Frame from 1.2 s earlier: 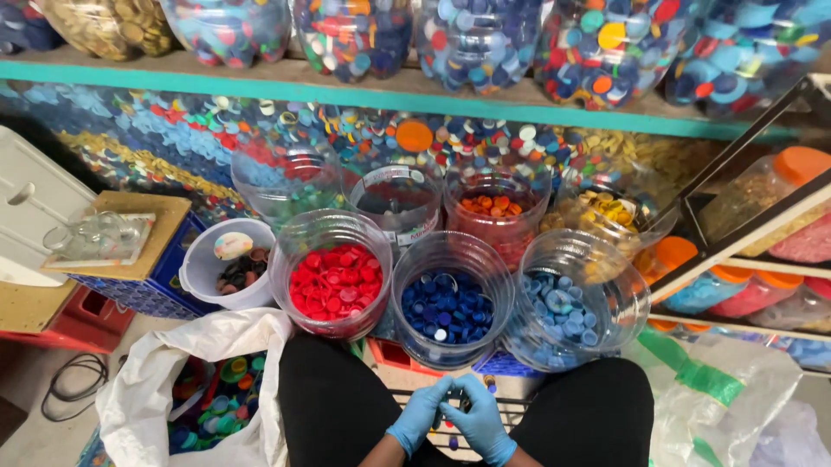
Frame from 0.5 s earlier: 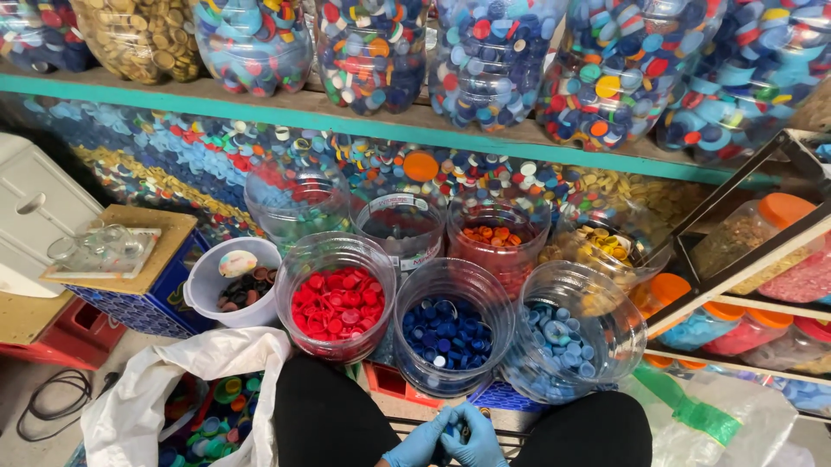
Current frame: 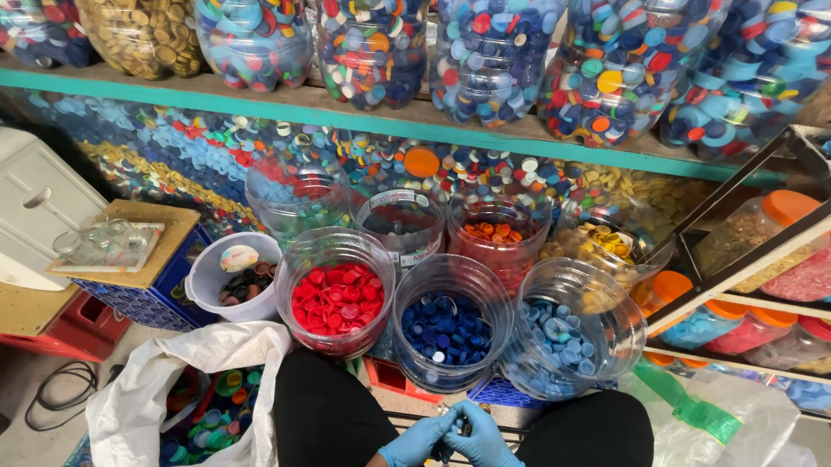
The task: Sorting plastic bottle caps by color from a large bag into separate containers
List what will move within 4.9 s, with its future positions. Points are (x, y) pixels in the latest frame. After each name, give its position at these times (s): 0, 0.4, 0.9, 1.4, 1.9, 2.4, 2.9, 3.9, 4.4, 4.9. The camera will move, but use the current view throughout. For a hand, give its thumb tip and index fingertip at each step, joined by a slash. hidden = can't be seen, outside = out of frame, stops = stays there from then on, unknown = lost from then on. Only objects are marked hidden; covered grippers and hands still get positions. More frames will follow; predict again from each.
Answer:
green bottle cap: hidden hidden hidden hidden hidden hidden (478, 374) (451, 366) (442, 364) (442, 374)
handful of dark bottle caps: (461, 425) (459, 423) (457, 420) (461, 420) (458, 424) (462, 419) (495, 391) hidden hidden hidden
left hand: (453, 411)/(464, 428) (451, 406)/(457, 429) (444, 397)/(460, 412) (444, 398)/(451, 423) (449, 405)/(449, 434) (445, 398)/(452, 422) (444, 393)/(460, 415) (435, 392)/(444, 397) (444, 397)/(450, 404) (446, 400)/(453, 407)
right hand: (445, 433)/(447, 421) (437, 430)/(442, 420) (441, 417)/(449, 414) (433, 413)/(441, 402) (438, 424)/(444, 413) (436, 412)/(446, 397) (467, 377)/(477, 354) (499, 304)/(494, 282) (450, 362)/(449, 359) (444, 371)/(453, 370)

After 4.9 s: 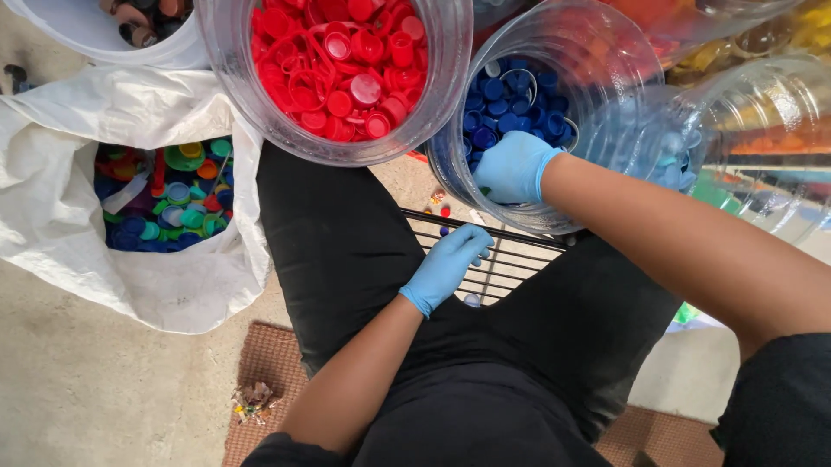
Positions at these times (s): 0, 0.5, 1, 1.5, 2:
green bottle cap: (484, 191) (545, 218) (529, 293) (516, 252) hidden
handful of dark bottle caps: hidden (590, 232) (556, 305) hidden hidden
left hand: (490, 237)/(494, 243) (500, 271)/(500, 246) (530, 309)/(535, 284) (518, 262)/(524, 263) (504, 229)/(520, 241)
right hand: (489, 190)/(500, 187) (553, 238)/(557, 229) (528, 296)/(532, 311) (512, 275)/(520, 250) (499, 256)/(508, 240)

